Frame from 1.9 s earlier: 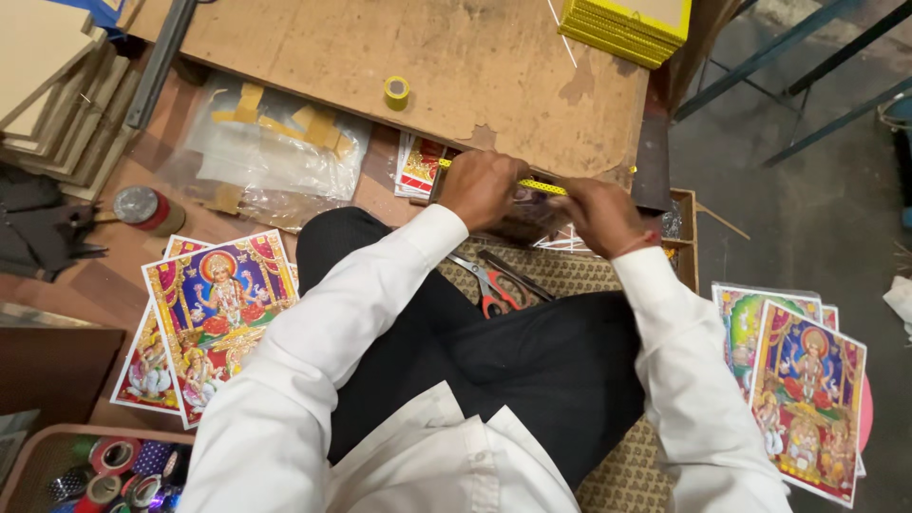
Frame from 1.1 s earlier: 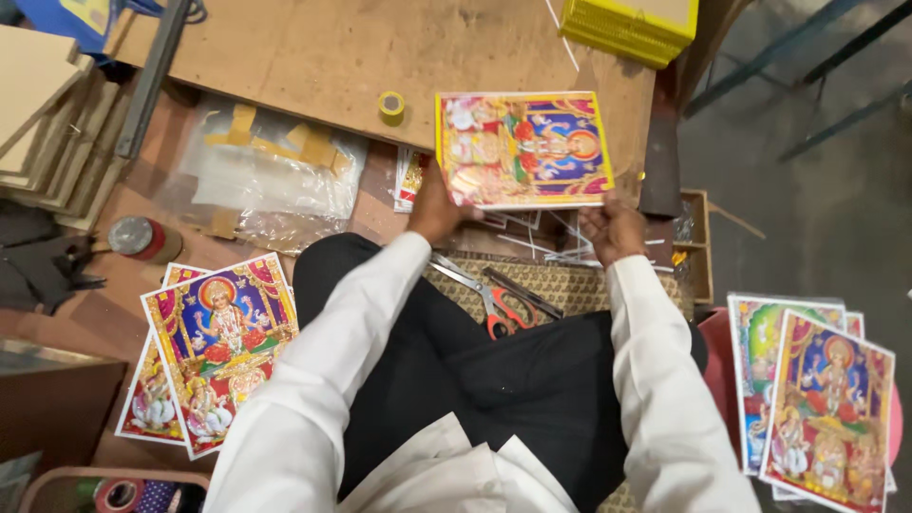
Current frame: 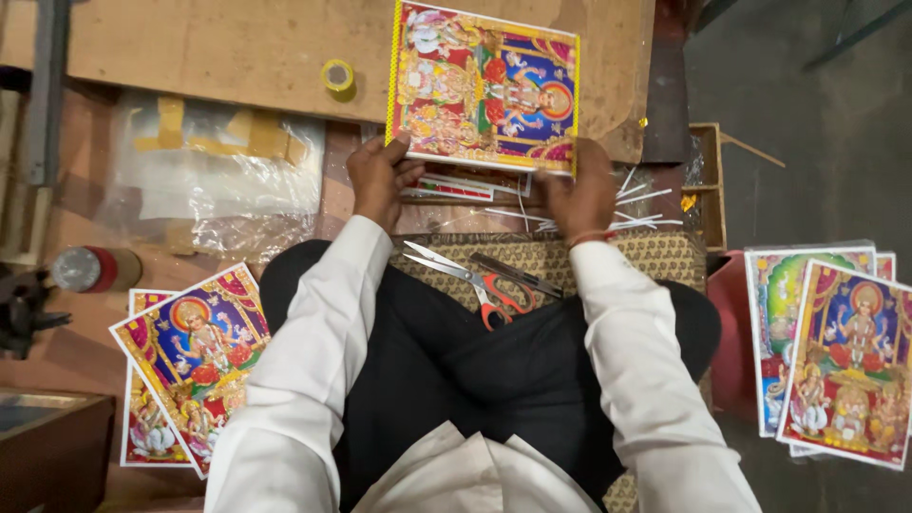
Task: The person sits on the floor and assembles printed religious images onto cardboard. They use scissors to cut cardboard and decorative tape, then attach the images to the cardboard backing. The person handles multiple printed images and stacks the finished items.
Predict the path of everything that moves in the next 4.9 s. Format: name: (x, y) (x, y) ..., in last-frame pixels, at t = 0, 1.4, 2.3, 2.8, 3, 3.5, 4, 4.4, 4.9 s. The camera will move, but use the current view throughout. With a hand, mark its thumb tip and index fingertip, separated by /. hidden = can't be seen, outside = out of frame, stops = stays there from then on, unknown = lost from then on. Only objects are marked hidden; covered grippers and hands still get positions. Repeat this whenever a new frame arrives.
yellow-edged deity picture board: (484, 88) (323, 131) (271, 113) (276, 115) (264, 109) (254, 100) (268, 96) (295, 88) (318, 98)
orange-handled scissors: (477, 282) (477, 282) (477, 282) (441, 266) (442, 275) (415, 337) (429, 328) (434, 326) (444, 317)
flat metal blade: (516, 275) (464, 226) (564, 94) (581, 100) stops
left hand: (406, 131)/(408, 132) (358, 230)/(370, 206) (325, 224)/(332, 196) (325, 206)/(334, 184) (325, 212)/(334, 186) (340, 224)/(344, 184) (348, 230)/(353, 190) (358, 240)/(364, 202) (376, 264)/(382, 227)
right hand: (542, 176)/(570, 147) (482, 255)/(489, 234) (562, 124)/(574, 111) (463, 283)/(465, 254) (462, 289)/(465, 243) (420, 377)/(402, 297) (410, 367)/(415, 294) (404, 360)/(410, 290) (399, 340)/(421, 272)

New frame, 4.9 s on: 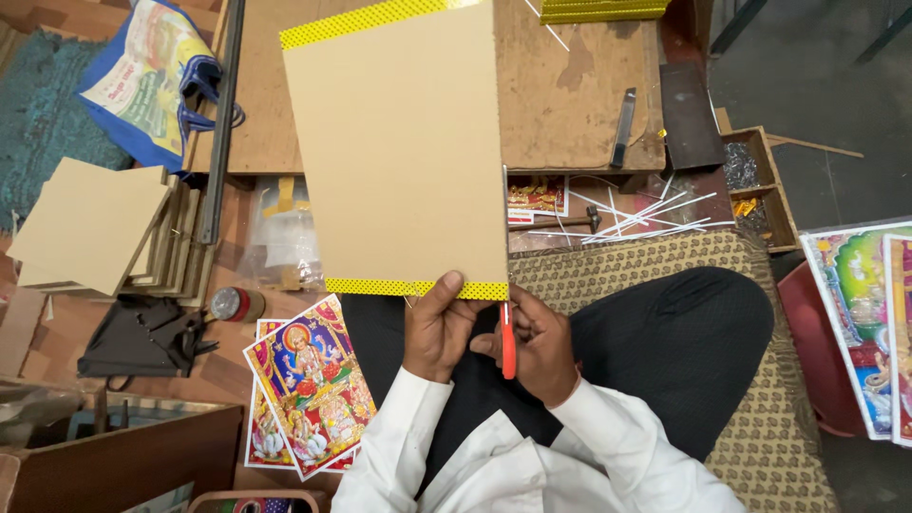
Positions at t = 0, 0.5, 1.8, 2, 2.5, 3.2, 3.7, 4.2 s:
yellow-edged deity picture board: (403, 154) (412, 156) (419, 165) (426, 166) (431, 179) (447, 197) (426, 194) (415, 183)
orange-handled scissors: (507, 302) (516, 279) (510, 291) (512, 286) (518, 271) (535, 247) (553, 241) (520, 290)
left hand: (452, 276)/(456, 247) (456, 281)/(462, 251) (455, 293)/(459, 261) (458, 291)/(460, 259) (459, 303)/(464, 266) (463, 318)/(464, 281) (449, 313)/(448, 273) (424, 292)/(418, 251)
right hand: (476, 343)/(491, 285) (487, 326)/(492, 265) (475, 329)/(494, 270) (475, 325)/(498, 267) (477, 298)/(502, 251) (489, 264)/(514, 239) (519, 261)/(528, 243) (523, 300)/(521, 282)

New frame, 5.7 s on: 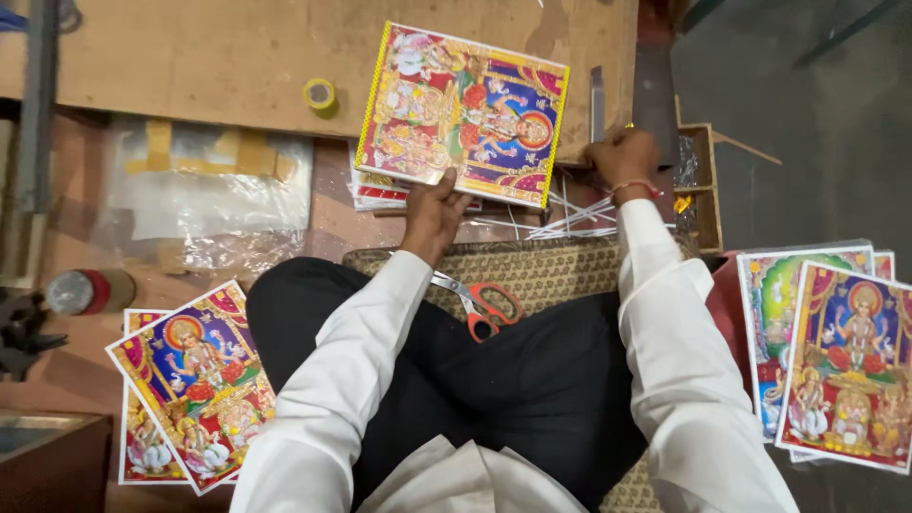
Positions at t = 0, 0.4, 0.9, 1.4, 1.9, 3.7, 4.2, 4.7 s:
yellow-edged deity picture board: (463, 114) (463, 116) (465, 116) (455, 123) (483, 109) (473, 112) stops
flat metal blade: (596, 107) (639, 161) hidden hidden hidden hidden (589, 209) (589, 209)
yellow dotted tape roll: (321, 97) (321, 97) (321, 97) (321, 97) (321, 97) (321, 97) (324, 98) (388, 118)
left hand: (452, 163)/(458, 163) (493, 198)/(492, 206) (364, 154)/(359, 153) (364, 162)/(368, 168) (397, 167)/(402, 169) (358, 135)/(319, 112) (325, 120)/(324, 92) (389, 141)/(377, 123)
right hand: (585, 149)/(604, 151) (623, 159)/(632, 178) (582, 139)/(605, 118) (485, 117)/(549, 72) (451, 125)/(489, 68) (595, 175)/(602, 151) unknown

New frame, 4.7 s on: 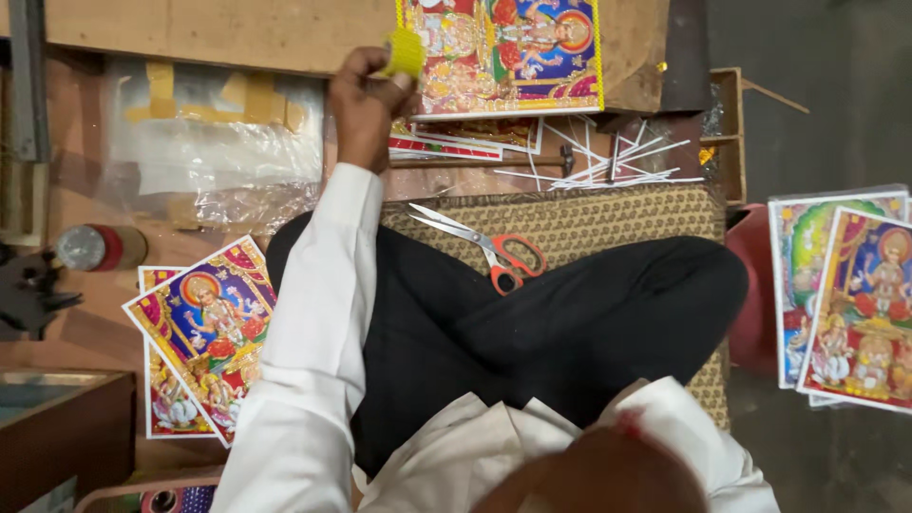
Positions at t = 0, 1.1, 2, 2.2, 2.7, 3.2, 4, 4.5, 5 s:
yellow dotted tape roll: (403, 54) (467, 168) (385, 140) (385, 139) (385, 141) (396, 139) (397, 144) (401, 151) (404, 147)
left hand: (405, 80)/(392, 60) (482, 179)/(464, 170) (414, 141)/(399, 130) (412, 139)/(400, 129) (414, 146)/(398, 132) (419, 135)/(401, 122) (418, 137)/(407, 129) (412, 133)/(412, 126) (417, 129)/(416, 123)
right hand: outside (528, 152)/(533, 149) (601, 130)/(604, 137) (600, 129)/(602, 137) (604, 128)/(610, 132) (607, 123)/(612, 118) (608, 125)/(610, 117) (491, 151)/(498, 115) (553, 167)/(593, 94)

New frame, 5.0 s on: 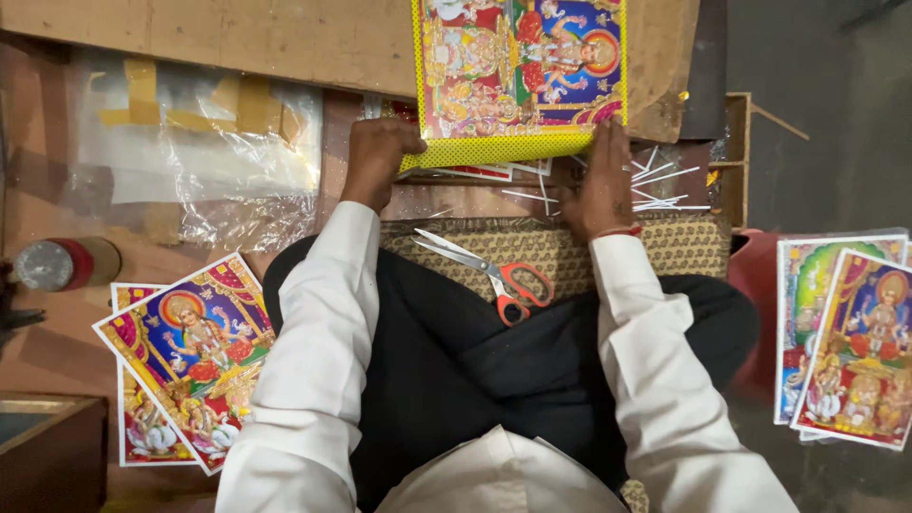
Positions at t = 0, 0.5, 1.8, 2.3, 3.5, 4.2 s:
yellow-edged deity picture board: (522, 71) (522, 71) (522, 71) (522, 71) (538, 62) (598, 11)
orange-handled scissors: (497, 276) (497, 276) (456, 245) (452, 233) (502, 262) (502, 262)
yellow dotted tape roll: (405, 160) (418, 167) (420, 160) (421, 158) (319, 35) (319, 35)
left hand: (420, 142)/(419, 135) (430, 135)/(432, 128) (438, 138)/(432, 141) (437, 137)/(432, 143) (442, 105)/(433, 104) outside
right hand: (560, 187)/(607, 117) (609, 151)/(624, 133) (464, 256)/(441, 260) (450, 244)/(440, 231) (547, 112)/(538, 101) (649, 0)/outside

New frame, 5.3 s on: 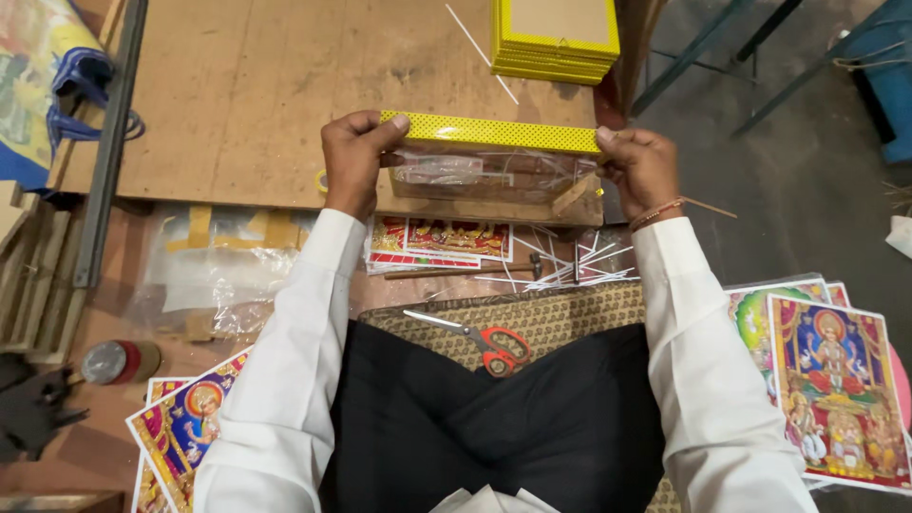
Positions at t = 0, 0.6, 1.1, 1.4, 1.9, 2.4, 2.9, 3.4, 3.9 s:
yellow-edged deity picture board: (494, 164) (491, 169) (510, 168) (490, 165) (497, 170) (501, 165) (498, 156) (473, 179) (464, 197)
left hand: (400, 119)/(399, 126) (405, 113)/(400, 127) (407, 110)/(399, 131) (405, 113)/(401, 126) (420, 139)/(423, 118) (433, 136)/(440, 127) (411, 127)/(378, 98) (393, 123)/(386, 121) (397, 231)/(395, 237)
right hand: (604, 131)/(606, 140) (605, 135)/(631, 117) (460, 174)/(455, 141) (525, 159)/(521, 138) (526, 143)/(520, 128) (560, 150)/(562, 133) (577, 147)/(604, 124) (544, 197)/(546, 202) (524, 239)/(522, 238)

